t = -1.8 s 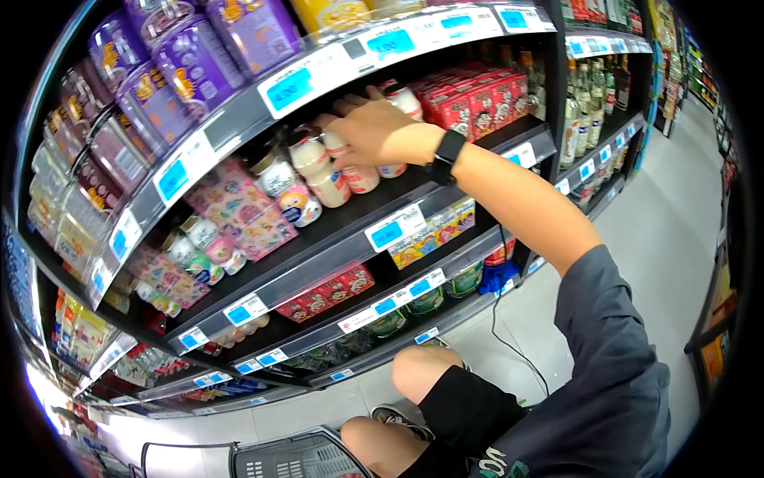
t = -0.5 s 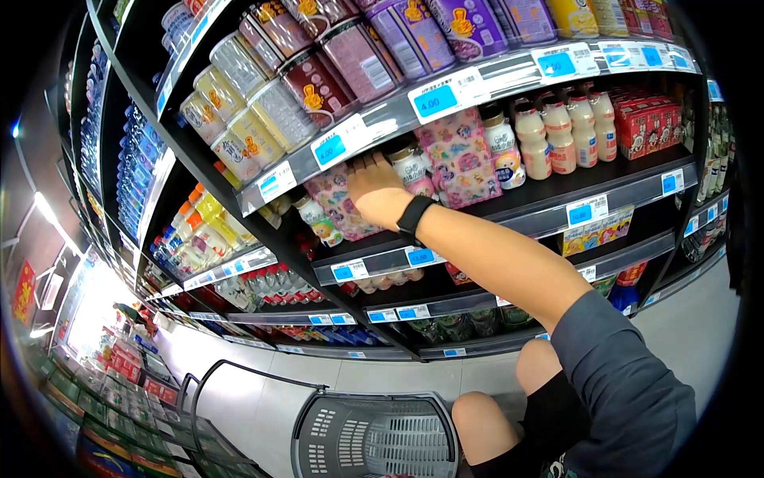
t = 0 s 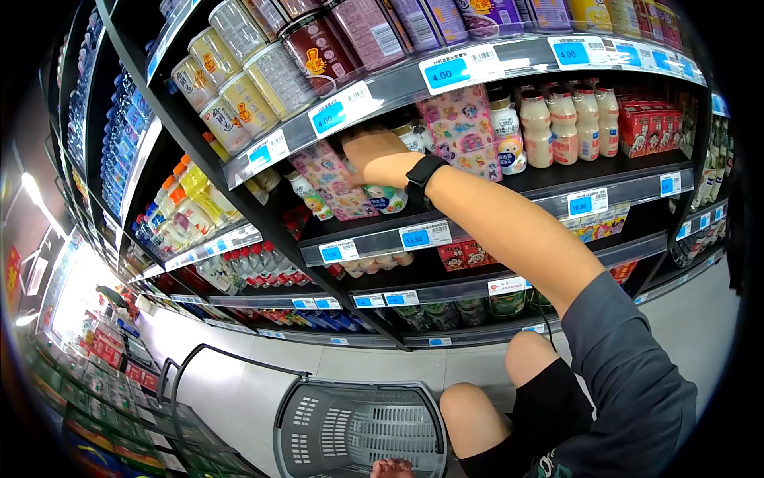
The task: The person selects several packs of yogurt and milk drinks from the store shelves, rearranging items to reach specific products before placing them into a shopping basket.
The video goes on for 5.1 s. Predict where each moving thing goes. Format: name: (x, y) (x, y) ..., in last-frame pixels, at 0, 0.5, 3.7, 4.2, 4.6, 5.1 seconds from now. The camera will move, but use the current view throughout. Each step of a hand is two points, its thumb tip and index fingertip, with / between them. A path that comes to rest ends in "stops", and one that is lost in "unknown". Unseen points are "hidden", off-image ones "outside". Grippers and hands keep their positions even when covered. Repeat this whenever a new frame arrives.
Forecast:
yogurt bottle pack with pink sticker sheet and green end bottle: (339, 182) (334, 184) (361, 434) stops
right hand: (354, 177)/(353, 143) (351, 181)/(369, 157) unknown

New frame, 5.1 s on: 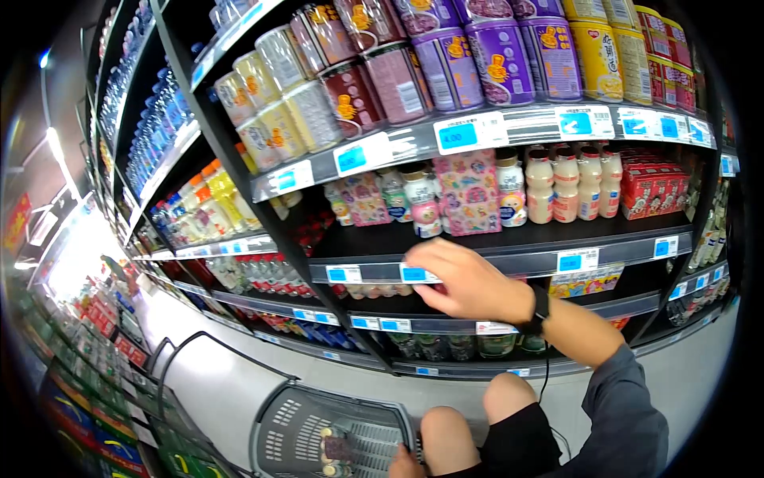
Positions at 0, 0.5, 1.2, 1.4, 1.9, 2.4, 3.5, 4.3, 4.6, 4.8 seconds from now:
yogurt bottle pack with pink sticker sheet and green end bottle: (366, 200) (357, 204) (363, 217) (355, 219) (334, 251) (454, 459) (427, 437) (432, 450) (371, 470) (337, 464)
left hand: (410, 454)/(405, 453) (415, 458)/(409, 452) (417, 450)/(414, 450) (418, 451)/(415, 450) (420, 453)/(416, 453) outside/(409, 472) (402, 473)/(381, 457) outside/(393, 463) outside/(350, 473) outside/(312, 477)
right hand: (423, 286)/(420, 268) (354, 167)/(357, 151) (354, 180)/(354, 166) (349, 172)/(359, 156) (350, 220)/(365, 225) (477, 459)/(464, 433) (490, 442)/(478, 418) (503, 452)/(495, 417) (502, 435)/(482, 416) (519, 417)/(502, 407)

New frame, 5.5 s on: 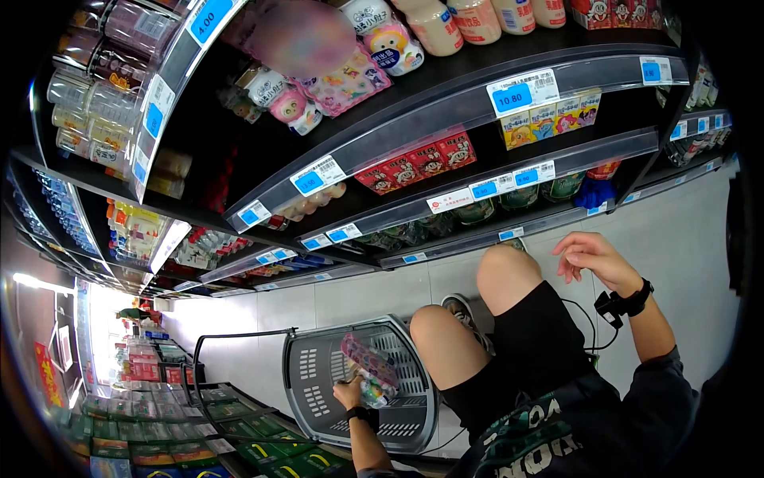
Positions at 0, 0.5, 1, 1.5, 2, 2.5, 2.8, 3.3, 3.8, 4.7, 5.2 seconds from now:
yogurt bottle pack with pink sticker sheet and green end bottle: (369, 370) (381, 375) (391, 378) (397, 389) stops
yogurt bottle pack with gold caps and cartoon labels: (238, 98) (238, 98) (238, 98) (238, 98) (238, 98) (238, 98) (233, 105) (225, 117) (217, 130) (354, 372) (377, 365)
left hand: (361, 375)/(349, 381) (397, 385)/(388, 388) (366, 372)/(372, 373) (311, 414)/(310, 401) (190, 348)/(201, 315) (216, 127)/(213, 122) (224, 79)/(215, 73) (236, 87)/(226, 79) (242, 131)/(221, 100) (347, 379)/(326, 380) (397, 355)/(384, 359)
right hand: (570, 253)/(559, 252) (575, 245)/(566, 248) (578, 245)/(569, 243) (546, 243)/(536, 235) (407, 120)/(398, 87) (412, 129)/(396, 99) (412, 136)/(393, 101) (411, 138)/(389, 102) (412, 133)/(393, 100) (420, 130)/(405, 108) (422, 132)/(408, 110)

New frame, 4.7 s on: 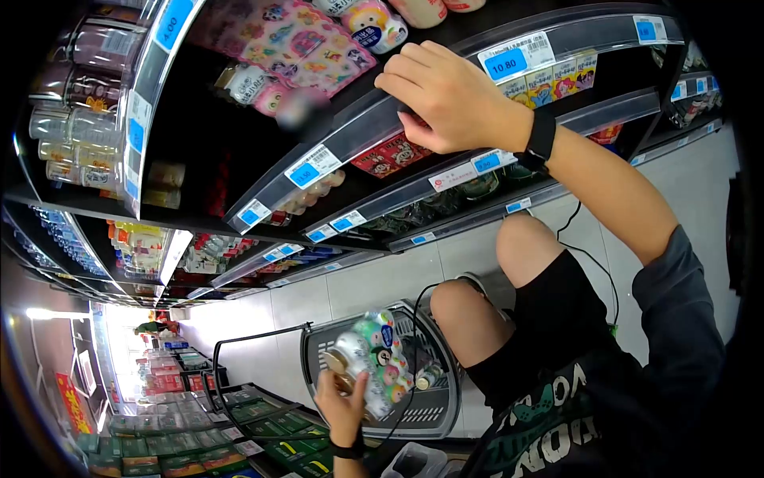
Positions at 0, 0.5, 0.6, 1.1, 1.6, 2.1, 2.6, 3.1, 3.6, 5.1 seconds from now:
yogurt bottle pack with gold caps and cartoon labels: (371, 363) (395, 351) (401, 348) (406, 363) hidden hidden hidden hidden hidden hidden
yogurt bottle pack with gold caps and cartoon labels: hidden hidden hidden hidden hidden hidden hidden hidden (186, 131) (415, 353)
left hand: (365, 371)/(344, 374) (414, 339)/(401, 345) (423, 341)/(410, 345) (365, 319)/(369, 321) (218, 157)/(200, 141) unknown
right hand: (411, 107)/(393, 85) (414, 108)/(396, 87) (414, 110)/(399, 87) (411, 112)/(397, 87) (413, 118)/(388, 80) (403, 117)/(378, 79) (404, 124)/(376, 83) (403, 125)/(376, 91) (405, 112)/(384, 79) (410, 110)/(393, 86)

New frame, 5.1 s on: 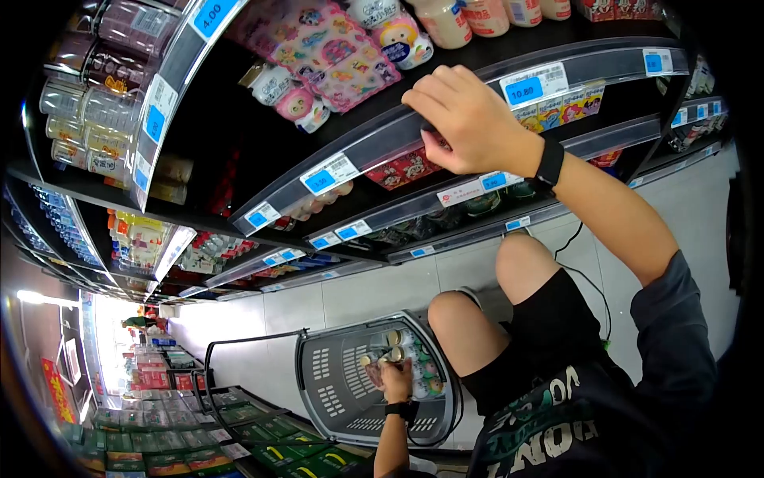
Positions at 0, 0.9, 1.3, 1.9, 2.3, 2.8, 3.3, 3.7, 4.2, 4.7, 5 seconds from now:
yogurt bottle pack with pink sticker sheet and pink end bottle: (328, 54) (328, 54) (328, 54) (313, 60) (307, 79) (351, 312) (361, 388) (401, 362) (405, 366) (413, 363) (412, 363)
left hand: (410, 358)/(398, 361) (328, 325)/(333, 325) (237, 166)/(231, 145) (293, 104)/(277, 93) (253, 101)/(251, 101) (314, 345)/(326, 314) (359, 404)/(352, 401) (398, 375)/(383, 370) (429, 372)/(423, 376) (429, 354)/(417, 351) (428, 350)/(427, 351)
right hand: (433, 127)/(421, 103) (432, 128)/(429, 104) (429, 100)/(428, 74) (368, 55)/outside (369, 52)/(376, 33) (385, 288)/(370, 234) (467, 301)/(454, 287) (484, 291)/(472, 281) (483, 299)/(470, 290) (482, 297)/(464, 289) (490, 298)/(475, 290)

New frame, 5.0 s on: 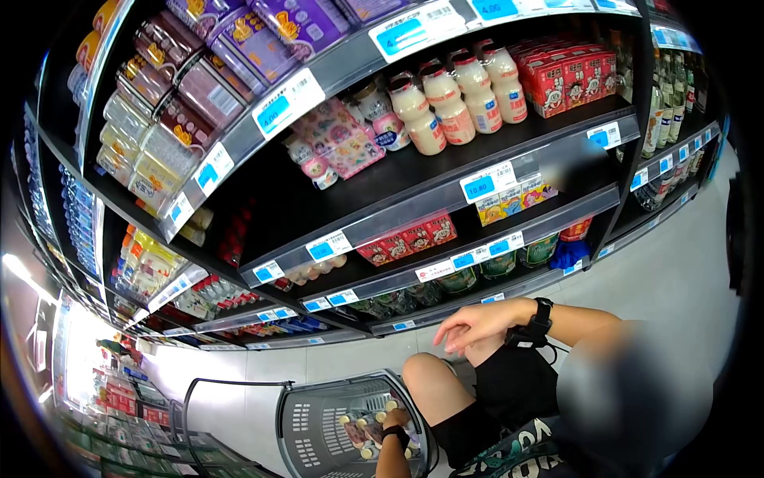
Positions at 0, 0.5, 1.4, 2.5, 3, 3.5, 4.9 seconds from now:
yogurt bottle pack with pink sticker sheet and pink end bottle: (388, 424) (389, 425) (394, 418) (404, 409) (408, 407) (411, 414) (411, 414)
left hand: (403, 411)/(402, 413) (414, 424)/(408, 426) (396, 427)/(386, 432) (416, 424)/(411, 429) (425, 428)/(423, 431) (354, 451)/(357, 449) (364, 439)/(369, 441)
right hand: (449, 347)/(439, 344) (433, 320)/(422, 309) (484, 259)/(474, 253) (501, 274)/(490, 269) (502, 280)/(491, 277) (484, 274)/(480, 273) (504, 280)/(504, 279)

